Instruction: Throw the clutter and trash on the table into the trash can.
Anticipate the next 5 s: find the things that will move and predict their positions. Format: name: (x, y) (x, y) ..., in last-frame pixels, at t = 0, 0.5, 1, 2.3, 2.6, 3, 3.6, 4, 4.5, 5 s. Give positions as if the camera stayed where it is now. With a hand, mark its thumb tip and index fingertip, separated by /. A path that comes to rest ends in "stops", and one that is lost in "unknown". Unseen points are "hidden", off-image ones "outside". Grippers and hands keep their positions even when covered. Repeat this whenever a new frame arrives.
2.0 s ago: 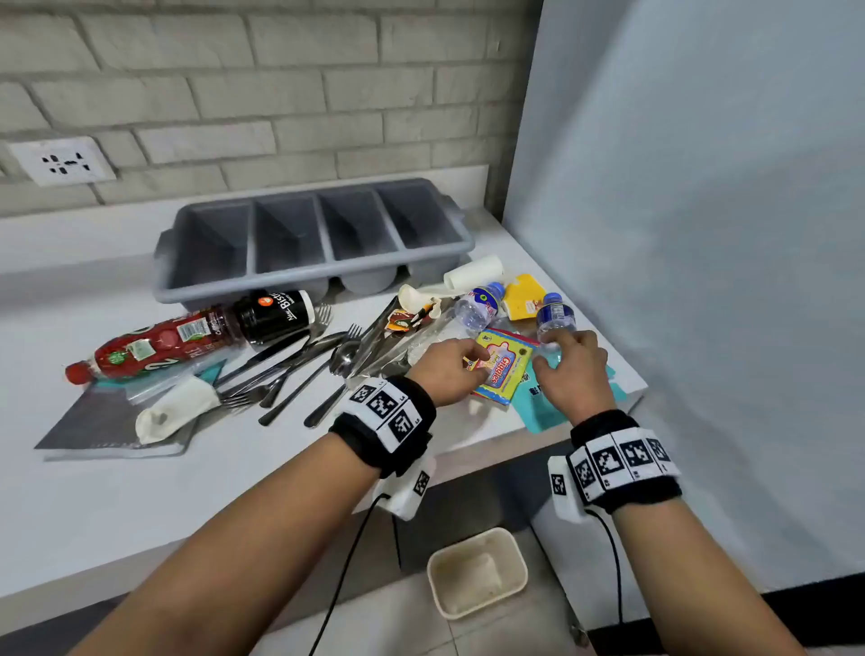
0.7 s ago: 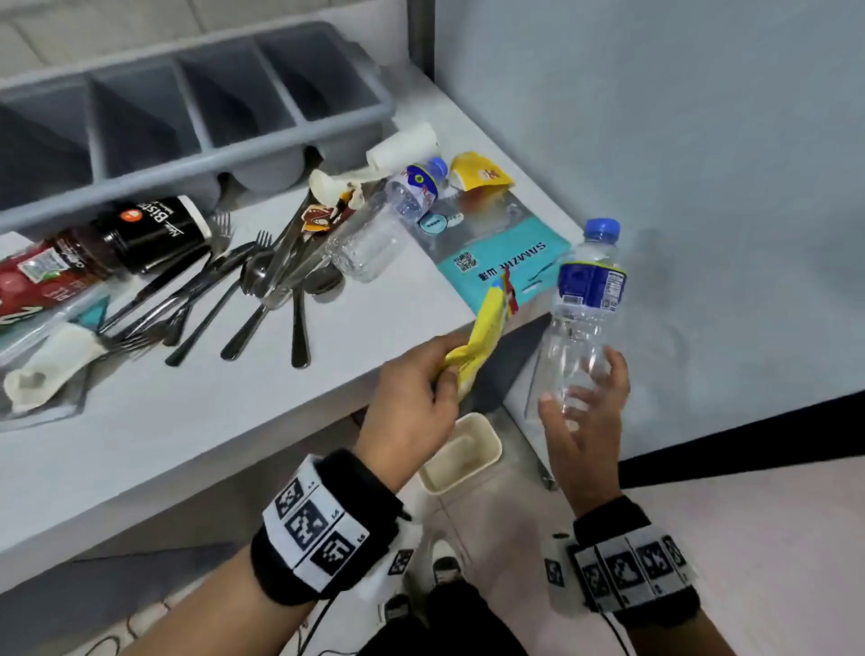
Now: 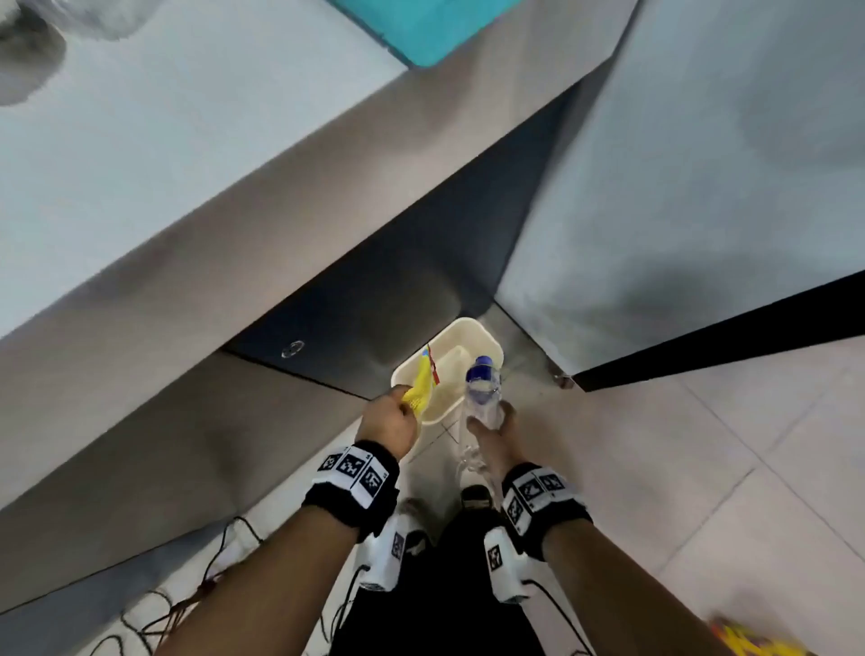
colorful yellow snack packet: (422, 384) (438, 368) hidden (429, 379) stops
clear water bottle with blue cap: (481, 391) (465, 358) (457, 367) (457, 367) (457, 367) (457, 367) (457, 367) (457, 367) (457, 367) hidden
clear water bottle with blue cap: hidden hidden hidden outside outside outside outside (421, 306) (420, 370) (452, 362)
small yellow wrapper: hidden hidden hidden outside outside outside outside (584, 262) (480, 372) (472, 365)
left hand: (405, 406)/(417, 393) (436, 381)/(432, 363) (453, 373)/(455, 362) outside outside outside unknown
right hand: (469, 424)/(486, 406) (457, 373)/(482, 365) (475, 371)/(477, 360) outside outside outside unknown

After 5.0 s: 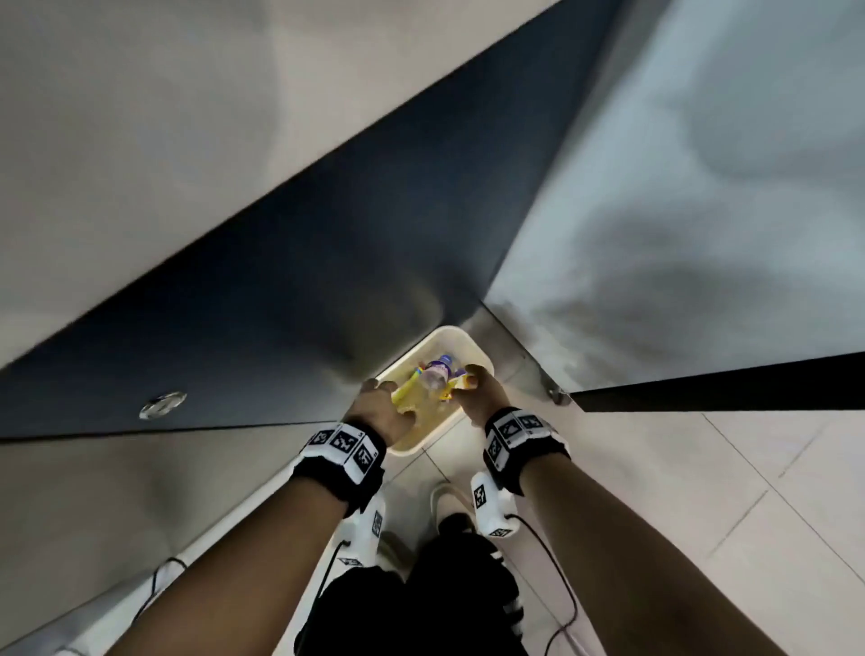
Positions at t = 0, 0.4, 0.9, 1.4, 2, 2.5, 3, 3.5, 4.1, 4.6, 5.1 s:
white paper cup: hidden hidden hidden hidden outside hidden hidden (407, 432) (413, 383) (424, 375) (414, 377)
teal and silver pouch: outside outside outside outside outside outside hidden (602, 428) (455, 406) (444, 397) (421, 416)
left hand: (413, 414)/(392, 384) (415, 442)/(413, 416) unknown
right hand: (450, 391)/(464, 370) (482, 377)/(475, 348) unknown

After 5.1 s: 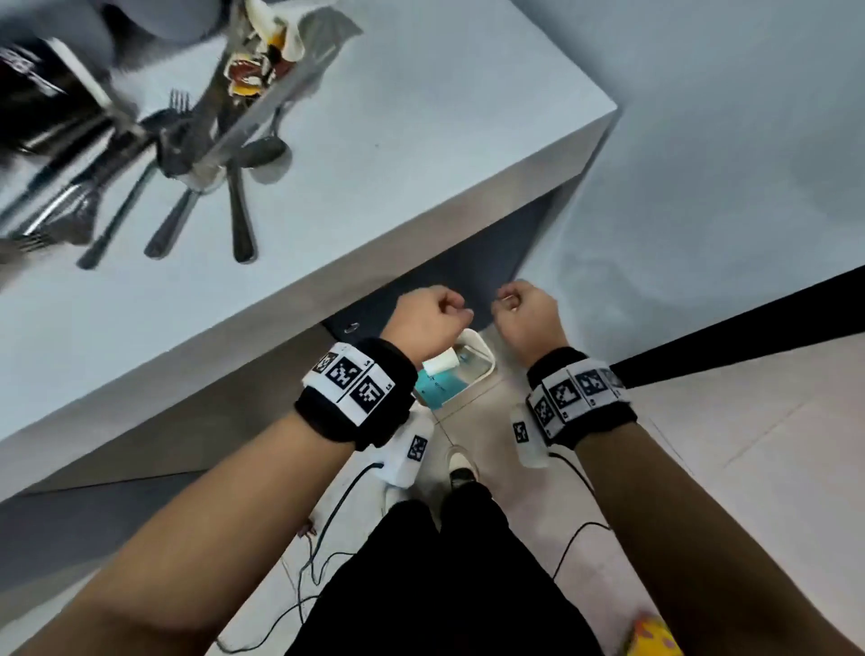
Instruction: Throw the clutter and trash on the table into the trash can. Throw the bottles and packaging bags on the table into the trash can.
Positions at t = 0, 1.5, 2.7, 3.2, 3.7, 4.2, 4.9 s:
crumpled red and orange wrapper: (251, 72) (267, 42) (416, 326) (429, 369) (429, 382) (438, 388) (438, 388)
crushed white paper cup: (273, 24) (301, 27) (525, 239) (479, 365) (465, 364) (463, 372) (463, 372)
left hand: (467, 307)/(465, 300) (323, 67)/(292, 45) (417, 332)/(418, 308) (433, 370)/(431, 359) (435, 386)/(433, 371) (456, 365)/(451, 356) (300, 199)/(296, 186)
right hand: (496, 303)/(494, 294) (340, 25)/(305, 5) (556, 263)/(549, 246) (495, 375)/(487, 365) (470, 374)/(470, 367) (472, 361)/(474, 352) (354, 193)/(341, 185)

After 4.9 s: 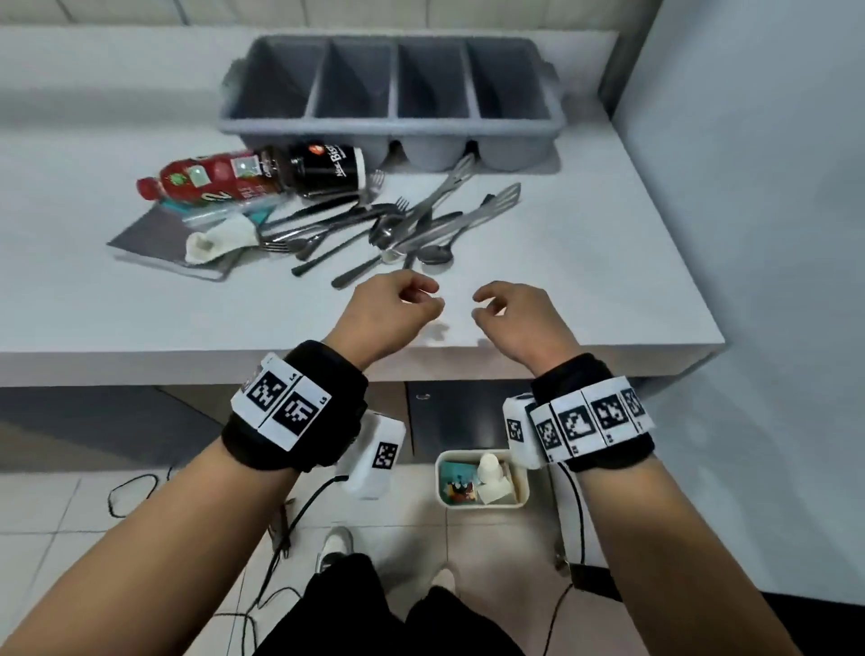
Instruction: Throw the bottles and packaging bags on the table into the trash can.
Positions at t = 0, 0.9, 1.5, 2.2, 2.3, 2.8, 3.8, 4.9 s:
red drink bottle: (214, 176) (218, 171) (234, 172) (395, 205) (467, 258) (503, 437) (490, 478) (477, 482)
crushed white paper cup: (220, 239) (213, 242) (203, 229) (450, 248) (527, 302) (573, 459) (509, 491) hidden
left hand: (439, 299)/(440, 288) (173, 181)/(164, 141) (180, 201)/(188, 154) (360, 256)/(347, 218) (438, 321)/(420, 274) (490, 461)/(472, 429) (486, 476)/(486, 458) (358, 220)/(362, 215)
right hand: (475, 308)/(469, 297) (244, 262)/(220, 225) (235, 235)/(216, 223) (452, 266)/(480, 237) (538, 331)/(568, 303) (573, 484)/(592, 459) (511, 498)/(518, 489) (396, 247)/(393, 236)

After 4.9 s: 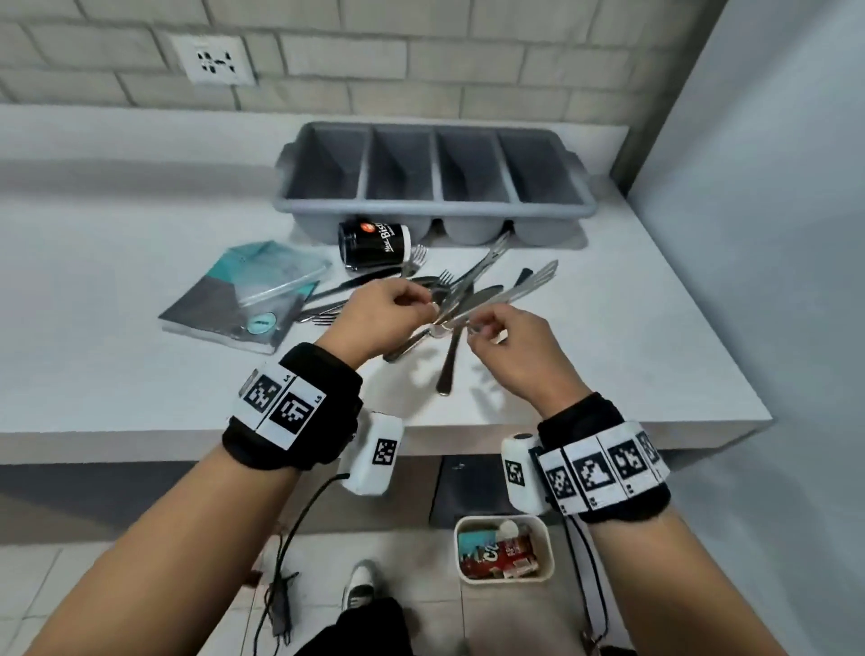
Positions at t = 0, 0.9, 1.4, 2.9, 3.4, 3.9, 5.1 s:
black lidded coffee cup: (374, 243) (360, 250) (368, 200) (544, 540) (532, 529) (519, 530) (526, 533)
clear plastic bag: (277, 275) (281, 258) (309, 188) (498, 518) (490, 529) (482, 531) hidden
left hand: (428, 302)/(427, 296) (288, 291)/(285, 271) (293, 213)/(311, 213) (482, 524)/(494, 522) (488, 544)/(487, 531) (487, 558)/(479, 537) unknown
right hand: (465, 329)/(459, 317) (355, 261)/(343, 220) (366, 226)/(376, 162) (531, 552)/(557, 528) (519, 536)/(541, 518) (510, 533)/(535, 524) unknown

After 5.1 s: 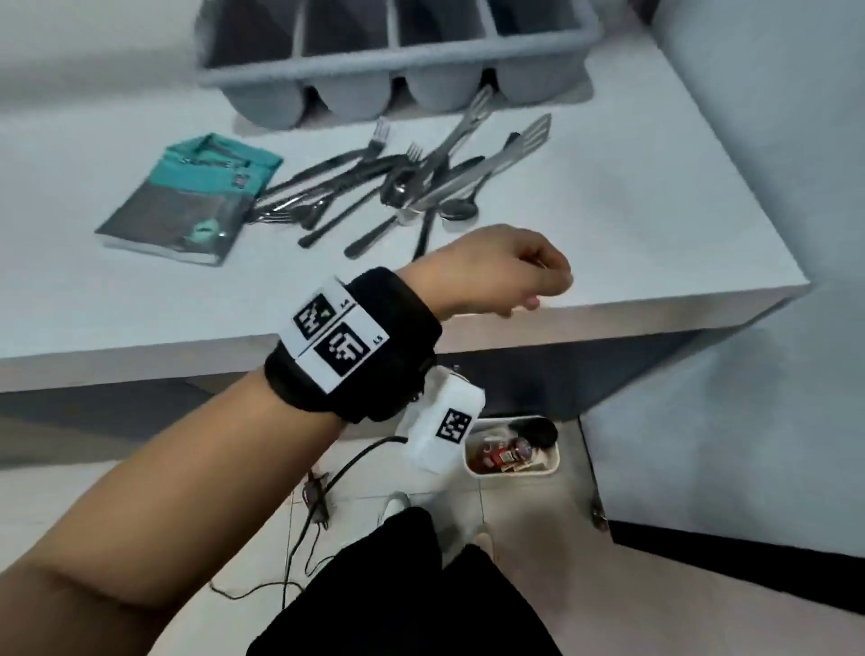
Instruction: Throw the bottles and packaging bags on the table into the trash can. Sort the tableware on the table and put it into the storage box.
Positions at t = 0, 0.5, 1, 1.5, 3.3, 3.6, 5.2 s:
teal and silver pouch: (192, 199) (192, 199) hidden hidden hidden hidden (522, 437)

